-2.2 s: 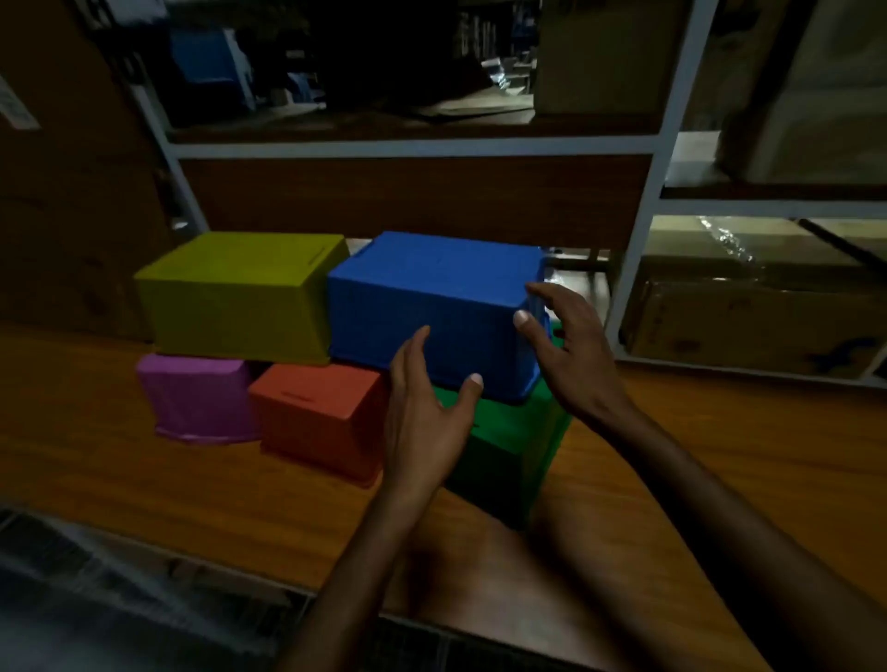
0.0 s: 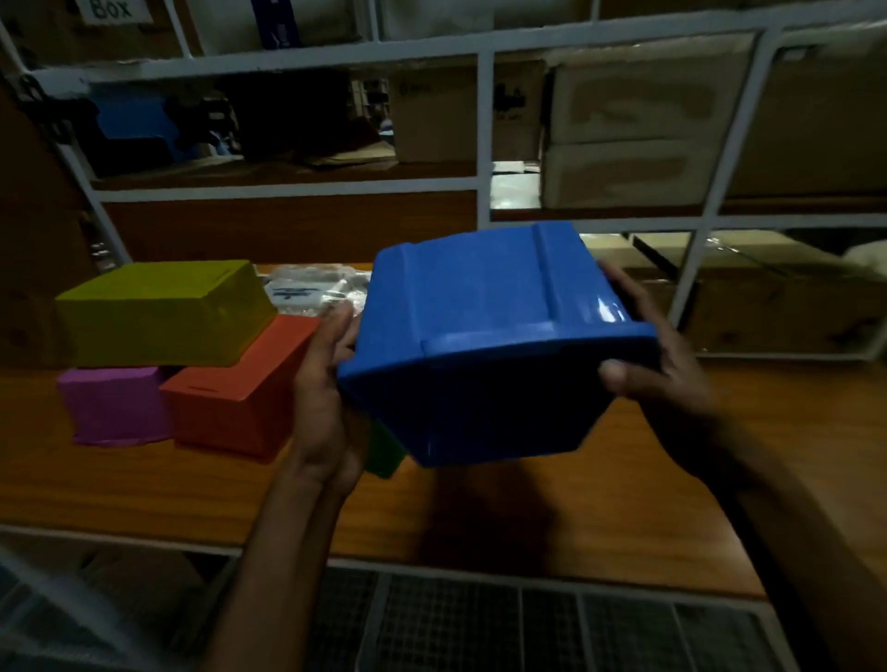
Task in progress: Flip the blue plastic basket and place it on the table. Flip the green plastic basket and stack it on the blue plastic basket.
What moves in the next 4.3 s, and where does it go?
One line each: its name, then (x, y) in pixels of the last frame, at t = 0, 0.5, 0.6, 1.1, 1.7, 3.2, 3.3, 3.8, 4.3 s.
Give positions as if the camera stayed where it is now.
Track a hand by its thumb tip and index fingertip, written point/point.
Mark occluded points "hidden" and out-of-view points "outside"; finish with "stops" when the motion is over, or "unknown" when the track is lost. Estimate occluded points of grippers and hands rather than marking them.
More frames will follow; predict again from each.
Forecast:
blue plastic basket: (492, 344) (764, 442) (820, 459) outside outside (860, 426) (853, 411) stops
left hand: (350, 310)/(408, 320) (664, 495)/(659, 417) (706, 495)/(710, 426) (863, 533)/(831, 503) outside (879, 384)/(852, 378) (884, 383)/(852, 371) outside outside
right hand: (596, 368)/(595, 262) outside outside outside outside outside outside outside outside

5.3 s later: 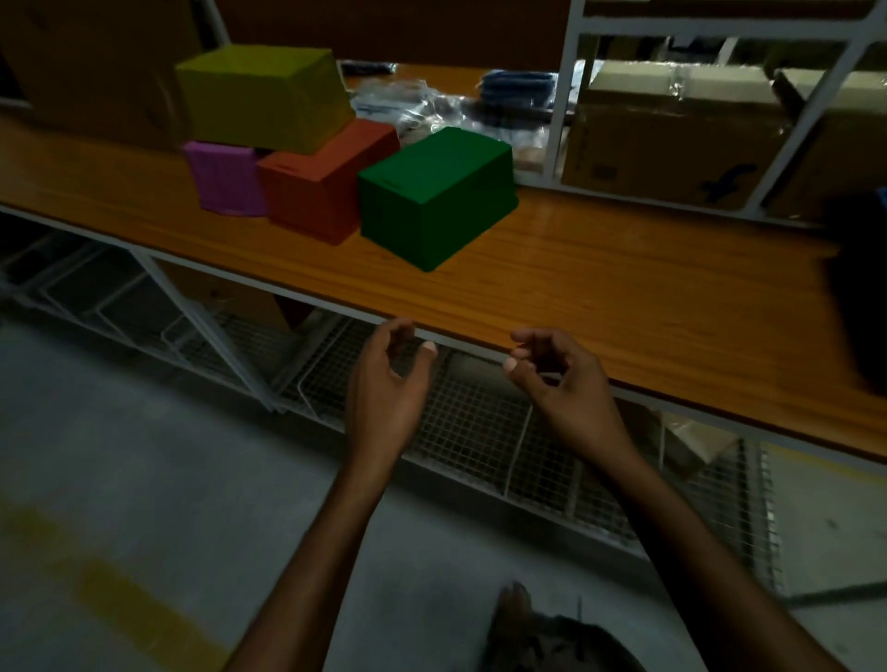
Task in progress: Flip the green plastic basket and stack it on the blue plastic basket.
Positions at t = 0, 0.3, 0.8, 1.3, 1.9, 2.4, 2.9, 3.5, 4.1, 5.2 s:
green plastic basket: (438, 195) (438, 195) (438, 195) (443, 202) (467, 157) (482, 200) (494, 230) (666, 343) outside outside
left hand: (428, 339)/(414, 313) (401, 275)/(390, 251) (371, 211)/(350, 190) (369, 199)/(362, 179) (354, 72)/(364, 52) (385, 137)/(391, 111) (432, 184)/(447, 167) (596, 227)/(617, 226) (804, 200)/(820, 159) outside
right hand: (509, 356)/(513, 331) (462, 281)/(467, 263) (416, 231)/(438, 209) (408, 231)/(440, 198) (481, 125)/(499, 89) (496, 144)/(525, 126) (478, 195)/(511, 161) (777, 339)/(767, 297) outside outside

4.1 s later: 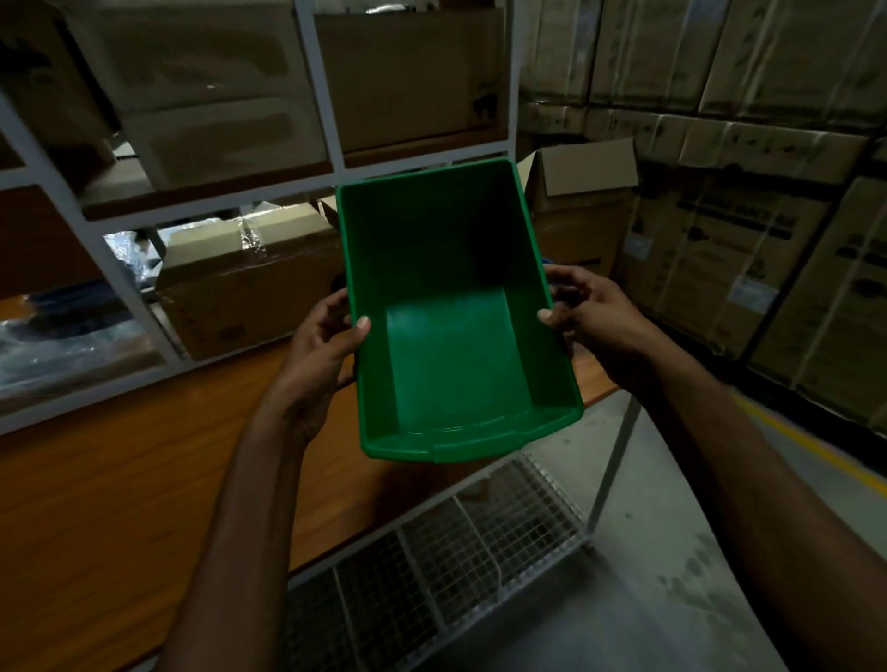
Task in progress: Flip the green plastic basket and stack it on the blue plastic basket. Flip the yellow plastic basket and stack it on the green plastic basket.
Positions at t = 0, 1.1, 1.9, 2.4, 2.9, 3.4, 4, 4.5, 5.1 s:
green plastic basket: (455, 316) (507, 232) (512, 256) (518, 262) (545, 262) stops
left hand: (368, 326)/(359, 291) (470, 209)/(465, 205) (471, 247)/(467, 247) (475, 271)/(465, 265) (518, 262)/(500, 244) (476, 441)/(440, 418) outside outside outside
right hand: (547, 318)/(534, 274) (565, 207)/(544, 202) (558, 232)/(543, 229) (565, 242)/(552, 237) (569, 254)/(559, 236) (522, 409)/(507, 387) (245, 647)/(218, 621) outside outside

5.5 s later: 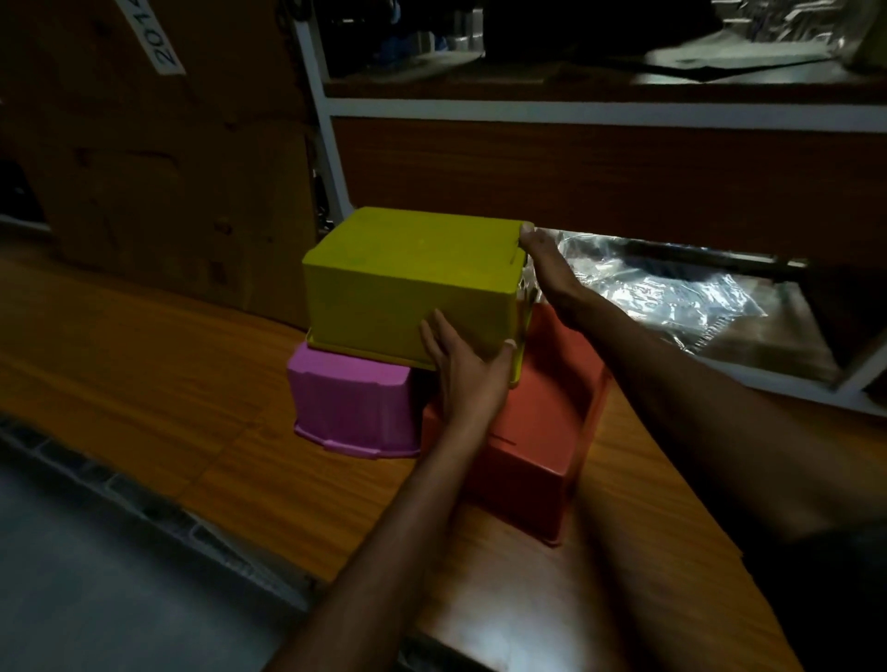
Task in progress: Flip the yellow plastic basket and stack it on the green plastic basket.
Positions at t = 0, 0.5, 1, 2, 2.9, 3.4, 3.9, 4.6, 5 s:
yellow plastic basket: (419, 288) (452, 262) (582, 230) (767, 429) hidden hidden hidden outside outside
left hand: (512, 339)/(436, 308) (435, 262)/(383, 248) (652, 205)/(615, 133) (694, 489)/(691, 456) unknown
right hand: (522, 224)/(519, 245) (561, 247)/(556, 201) (788, 202)/(807, 152) outside unknown

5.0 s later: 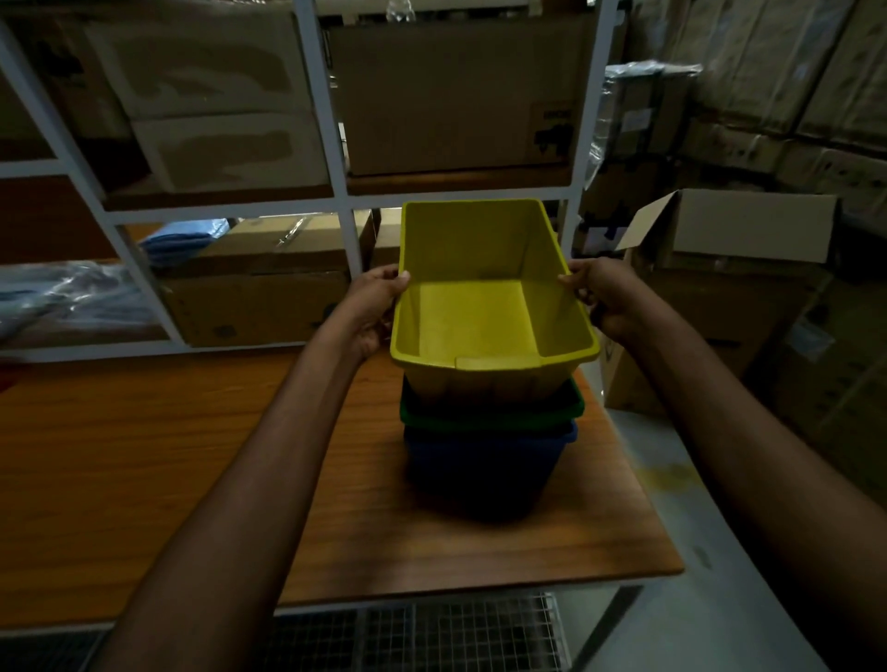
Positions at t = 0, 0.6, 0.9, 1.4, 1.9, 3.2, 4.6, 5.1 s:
yellow plastic basket: (488, 302) (484, 311) (486, 323) (487, 336) (491, 282) (474, 185) (490, 309) (484, 334)
left hand: (406, 279)/(412, 271) (411, 309)/(414, 296) (411, 314)/(416, 309) (419, 331)/(414, 327) (401, 250)/(405, 254) (330, 163)/(251, 144) (404, 274)/(410, 274) (405, 315)/(410, 311)
right hand: (564, 281)/(549, 270) (554, 311)/(541, 289) (554, 311)/(552, 297) (551, 332)/(554, 320) (577, 256)/(571, 244) (593, 100)/(573, 84) (559, 264)/(557, 266) (549, 310)/(549, 309)

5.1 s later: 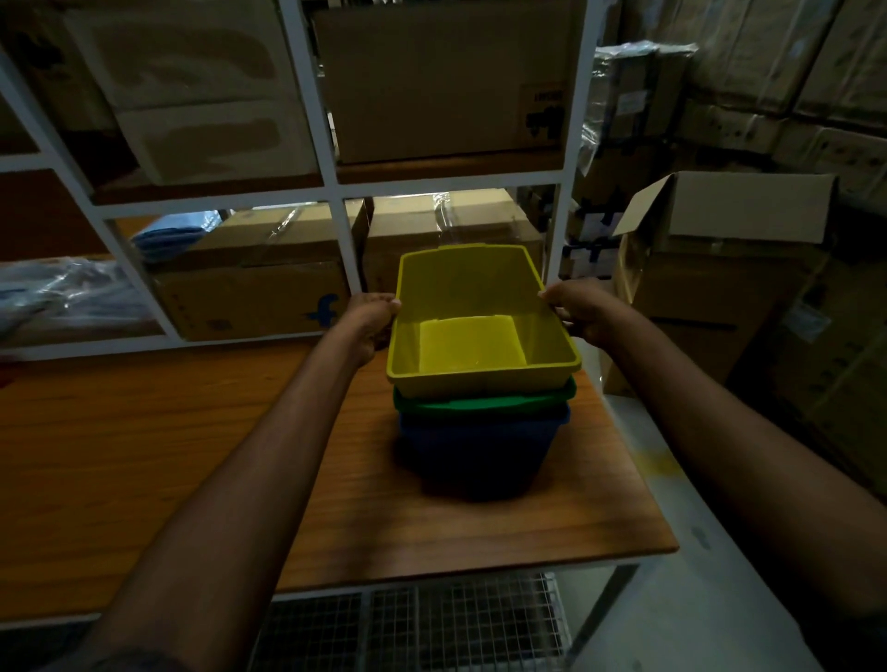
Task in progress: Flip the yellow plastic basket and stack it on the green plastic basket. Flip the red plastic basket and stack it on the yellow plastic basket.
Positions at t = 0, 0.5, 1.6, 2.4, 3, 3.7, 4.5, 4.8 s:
left hand: (398, 304)/(403, 300) (396, 305)/(391, 286) outside outside outside outside outside outside
right hand: (542, 295)/(542, 295) (539, 294)/(539, 275) outside outside outside outside outside outside

